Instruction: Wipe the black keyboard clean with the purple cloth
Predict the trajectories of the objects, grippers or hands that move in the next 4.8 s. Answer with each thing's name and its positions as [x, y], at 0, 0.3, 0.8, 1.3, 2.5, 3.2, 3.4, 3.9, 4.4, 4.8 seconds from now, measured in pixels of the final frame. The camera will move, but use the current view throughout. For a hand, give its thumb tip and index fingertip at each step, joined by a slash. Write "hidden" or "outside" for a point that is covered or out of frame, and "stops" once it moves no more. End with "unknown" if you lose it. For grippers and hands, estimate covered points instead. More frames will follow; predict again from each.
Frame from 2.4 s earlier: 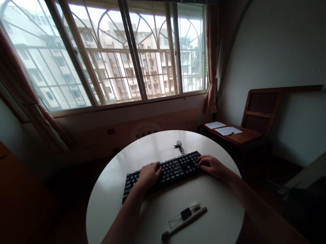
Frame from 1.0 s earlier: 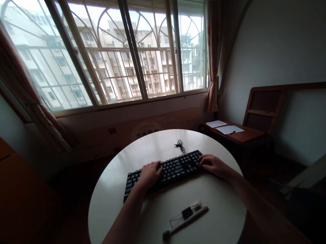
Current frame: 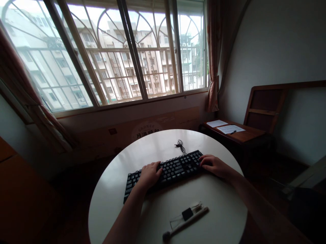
purple cloth: [207, 164] [207, 164] [207, 165] [211, 163] [216, 170] [217, 170] [218, 170] [220, 170] [220, 170] [217, 169]
right hand: [203, 167]/[201, 167] [203, 167]/[201, 167] [203, 169]/[201, 167] [205, 165]/[203, 164] [207, 159]/[206, 155] [206, 159]/[204, 154] [207, 161]/[203, 153] [207, 161]/[203, 155] [205, 161]/[203, 154] [207, 157]/[205, 155]

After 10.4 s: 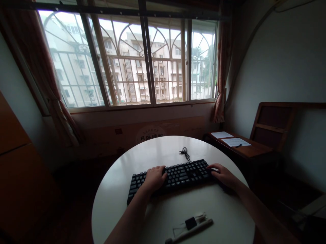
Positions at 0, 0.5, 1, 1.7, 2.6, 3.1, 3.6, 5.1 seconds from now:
purple cloth: [225, 187] [225, 187] [226, 187] [224, 185] [220, 183] [221, 183] [215, 178] hidden
right hand: [212, 172]/[207, 168] [213, 173]/[207, 168] [211, 172]/[207, 166] [209, 173]/[209, 173] [207, 178]/[205, 177] [210, 177]/[208, 177] [208, 178]/[205, 176] unknown

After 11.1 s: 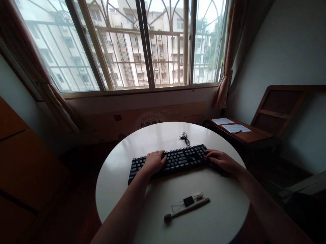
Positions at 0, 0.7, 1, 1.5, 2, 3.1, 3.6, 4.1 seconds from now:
purple cloth: [216, 167] [217, 168] [217, 168] [211, 167] [211, 166] [204, 166] [199, 164] [196, 162]
right hand: [208, 159]/[206, 159] [209, 159]/[207, 159] [209, 159]/[207, 159] [203, 161]/[201, 162] [206, 163]/[203, 160] [200, 163]/[197, 163] [198, 164]/[194, 163] [197, 164]/[193, 161]

